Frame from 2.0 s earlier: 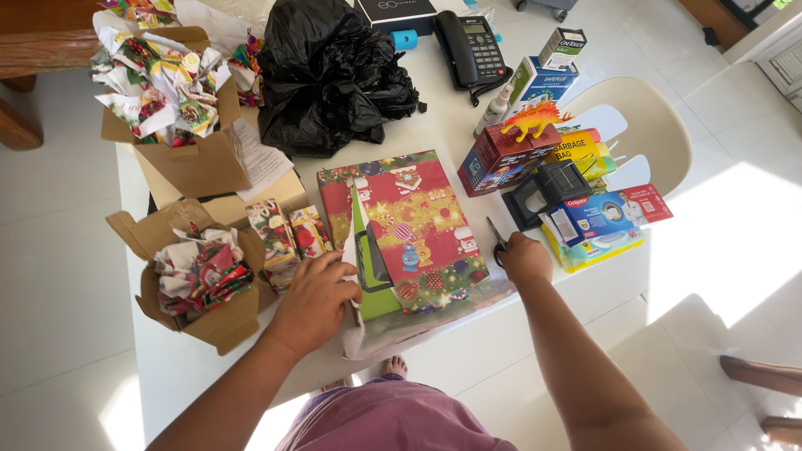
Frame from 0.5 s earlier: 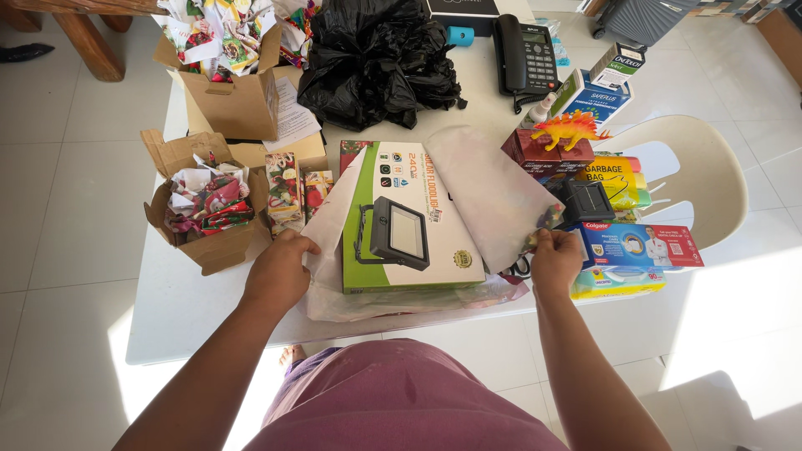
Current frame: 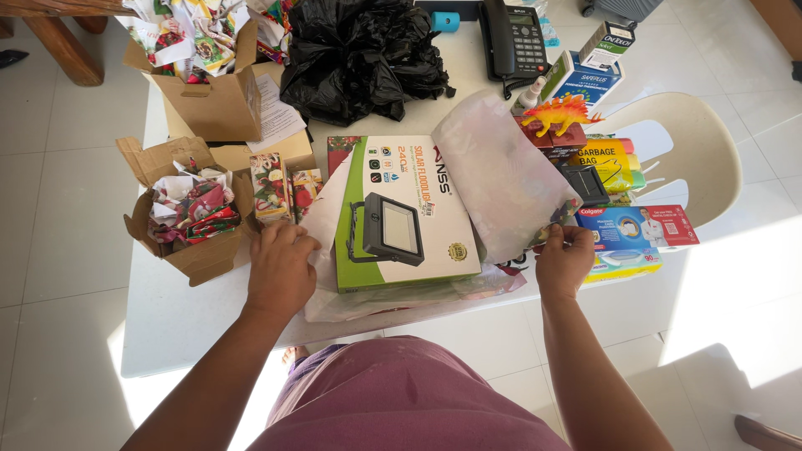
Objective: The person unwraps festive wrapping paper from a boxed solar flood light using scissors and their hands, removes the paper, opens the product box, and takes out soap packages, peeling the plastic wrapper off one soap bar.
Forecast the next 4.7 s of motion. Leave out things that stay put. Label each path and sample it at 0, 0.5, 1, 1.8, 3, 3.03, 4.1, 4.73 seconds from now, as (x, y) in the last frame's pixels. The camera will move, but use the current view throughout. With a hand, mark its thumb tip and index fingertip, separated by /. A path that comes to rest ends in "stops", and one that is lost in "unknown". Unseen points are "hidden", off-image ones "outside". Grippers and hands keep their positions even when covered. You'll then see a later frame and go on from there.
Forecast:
festive wrapping paper: (482, 207) (498, 196) (498, 196) (498, 196) (497, 158) (498, 158) (415, 223) (417, 222)
green and white solar floodlight box: (401, 215) (410, 218) (406, 225) (409, 221) (431, 197) (432, 196) (420, 158) (425, 144)
left hand: (307, 264)/(318, 249) (385, 298)/(400, 239) (371, 278)/(401, 254) (357, 298)/(337, 258) (367, 249)/(328, 184) (368, 249)/(327, 181) (372, 218)/(316, 144) (335, 255)/(331, 253)
right hand: (554, 225)/(557, 233) (459, 280)/(467, 250) (471, 277)/(455, 247) (461, 289)/(475, 255) (478, 236)/(530, 188) (480, 233)/(533, 184) (433, 215)/(399, 113) (383, 162)/(389, 87)

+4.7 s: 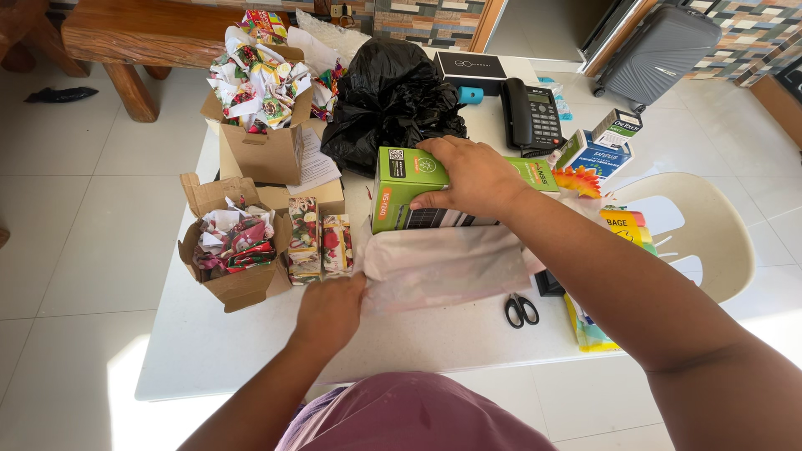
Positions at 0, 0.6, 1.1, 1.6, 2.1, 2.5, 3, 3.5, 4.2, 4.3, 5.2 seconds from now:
festive wrapping paper: (441, 266) (435, 275) (461, 286) (457, 290) (444, 289) (419, 300) (416, 302) (416, 302) (525, 89) (526, 84) (592, 48)
green and white solar floodlight box: (451, 197) (453, 205) (479, 208) (467, 208) (467, 207) (462, 208) (462, 205) (504, 219) (501, 209) (505, 216) (556, 206)
left hand: (359, 292)/(355, 290) (366, 305)/(361, 298) (512, 226)/(513, 160) (497, 214)/(495, 159) (496, 212)/(496, 158) (496, 211)/(495, 155) (418, 208)/(420, 145) (431, 245)/(441, 188) (478, 321)/(504, 292) (469, 353)/(494, 286) (408, 186)/(402, 189)
right hand: (414, 211)/(422, 147) (424, 207)/(431, 138) (541, 242)/(575, 212) (532, 272)/(527, 246) (510, 283)/(505, 267) (485, 315)/(483, 304) (508, 305)/(510, 282) (540, 246)/(491, 243) (538, 250)/(520, 235) (542, 262)/(530, 236) (616, 272)/(603, 235)

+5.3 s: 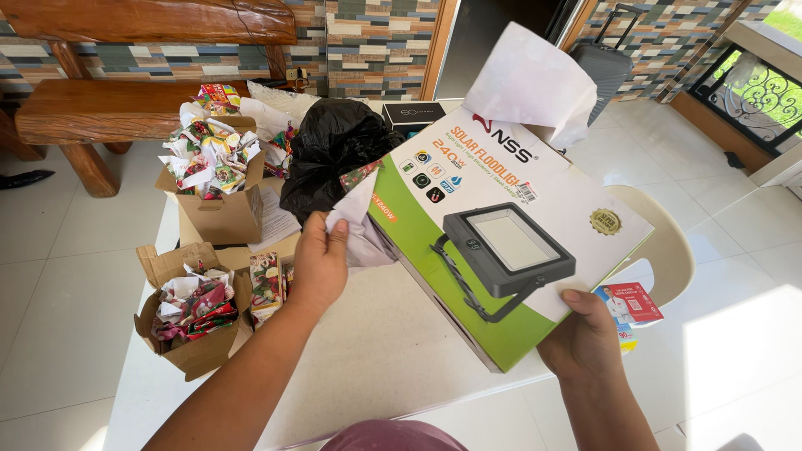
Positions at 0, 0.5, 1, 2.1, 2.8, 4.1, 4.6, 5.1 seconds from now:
festive wrapping paper: (520, 90) (509, 66) (422, 138) (431, 198) (415, 159) (409, 149) stops
green and white solar floodlight box: (505, 236) (496, 239) (464, 267) (444, 292) (422, 283) (399, 284) (393, 284) (392, 287)
left hand: (344, 221)/(341, 226) (296, 160)/(292, 160) (407, 172)/(398, 139) (416, 238)/(393, 176) (388, 187)/(370, 181) (427, 234)/(387, 196) (409, 243)/(392, 198) (436, 265)/(398, 210)
right hand: (566, 294)/(551, 255) (591, 309)/(562, 260) (510, 328)/(532, 263) (498, 317)/(504, 265) (434, 286)/(441, 231) (396, 296)/(422, 260) (427, 266)/(429, 225) (415, 235)/(412, 227)

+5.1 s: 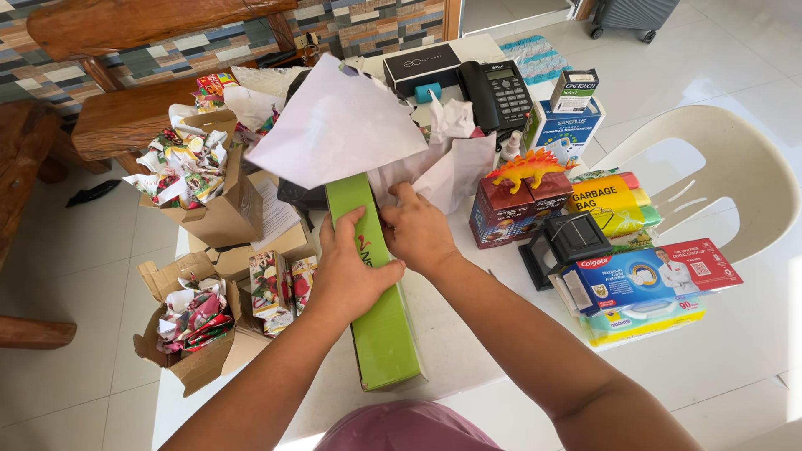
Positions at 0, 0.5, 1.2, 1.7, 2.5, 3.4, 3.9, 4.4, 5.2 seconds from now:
festive wrapping paper: (363, 138) (352, 94) outside (299, 40) (150, 124) (194, 180) (194, 195) stops
green and white solar floodlight box: (372, 286) (383, 286) (409, 278) (402, 280) (402, 280) (410, 260) (416, 255) (401, 273) (404, 260)
left hand: (400, 267)/(355, 208) (406, 267)/(369, 205) (425, 247)/(380, 199) (283, 202)/(152, 143) (96, 188)/(98, 187) (89, 215)/(33, 215) (198, 242)/(172, 212) (325, 292)/(326, 244) (399, 281)/(414, 246)
right hand: (387, 228)/(383, 219) (408, 152)/(406, 149) (385, 9)/(382, 1) (351, 73)/(338, 64) (312, 215)/(328, 149) (397, 280)/(386, 195) (415, 270)/(390, 195) (422, 300)/(380, 228) (507, 294)/(527, 261)

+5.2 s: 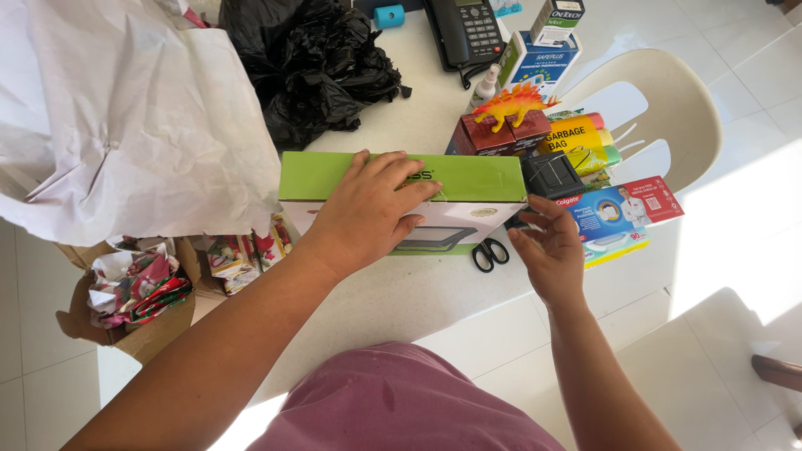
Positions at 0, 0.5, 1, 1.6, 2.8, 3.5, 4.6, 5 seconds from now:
green and white solar floodlight box: (403, 203) (404, 198) (406, 196) (394, 192) (397, 200) (387, 199) (376, 199) (374, 196)
black-handled scissors: (489, 252) (489, 252) (489, 252) (489, 252) (489, 252) (477, 247) (444, 173) (440, 174)
left hand: (417, 224)/(436, 186) (437, 210)/(436, 188) (437, 212)/(447, 186) (430, 204)/(435, 181) (322, 246)/(327, 220) (321, 247)/(316, 218) (308, 233)/(305, 218) (306, 232)/(304, 214)
right hand: (510, 234)/(531, 202) (489, 212)/(513, 166) (491, 208)/(511, 165) (486, 189)/(495, 147) (495, 219)/(509, 201) (475, 263)/(492, 257) (442, 174)/(456, 190) (437, 178)/(448, 190)

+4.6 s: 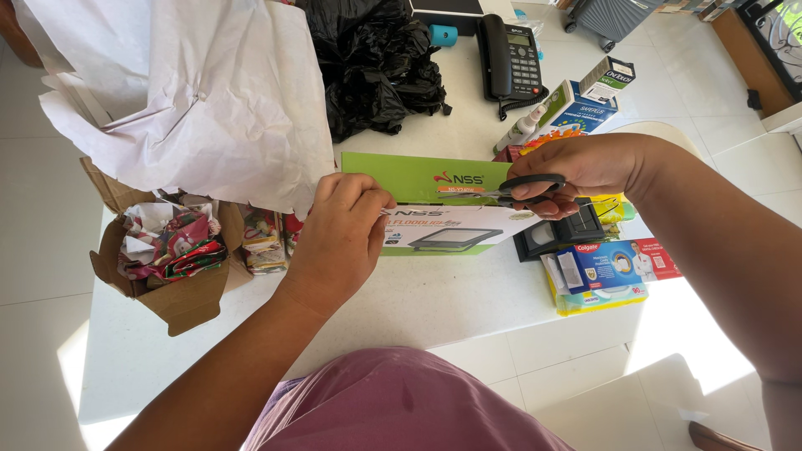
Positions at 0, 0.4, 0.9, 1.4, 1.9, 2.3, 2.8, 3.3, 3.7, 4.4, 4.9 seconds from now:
green and white solar floodlight box: (432, 203) (428, 198) (427, 198) (437, 201) (448, 203) (456, 203) stops
black-handled scissors: (508, 192) (501, 192) (489, 197) (476, 200) (527, 168) (577, 220) (570, 221) (563, 202) (548, 203) (544, 212) (538, 235)
left hand: (385, 221)/(389, 205) (383, 220)/(388, 202) (384, 219)/(387, 203) (385, 224)/(388, 206) (393, 224)/(399, 204) (442, 231)/(442, 205) (446, 226)/(445, 205) stops
right hand: (515, 191)/(520, 209) (509, 194)/(510, 207) (490, 208)/(512, 209) (480, 211)/(491, 211) (538, 181)/(534, 186) (590, 235)/(582, 238) (575, 233)/(585, 240) (571, 211)/(588, 212) (551, 211)/(561, 213) (551, 220)/(554, 218) (548, 244)/(553, 237)

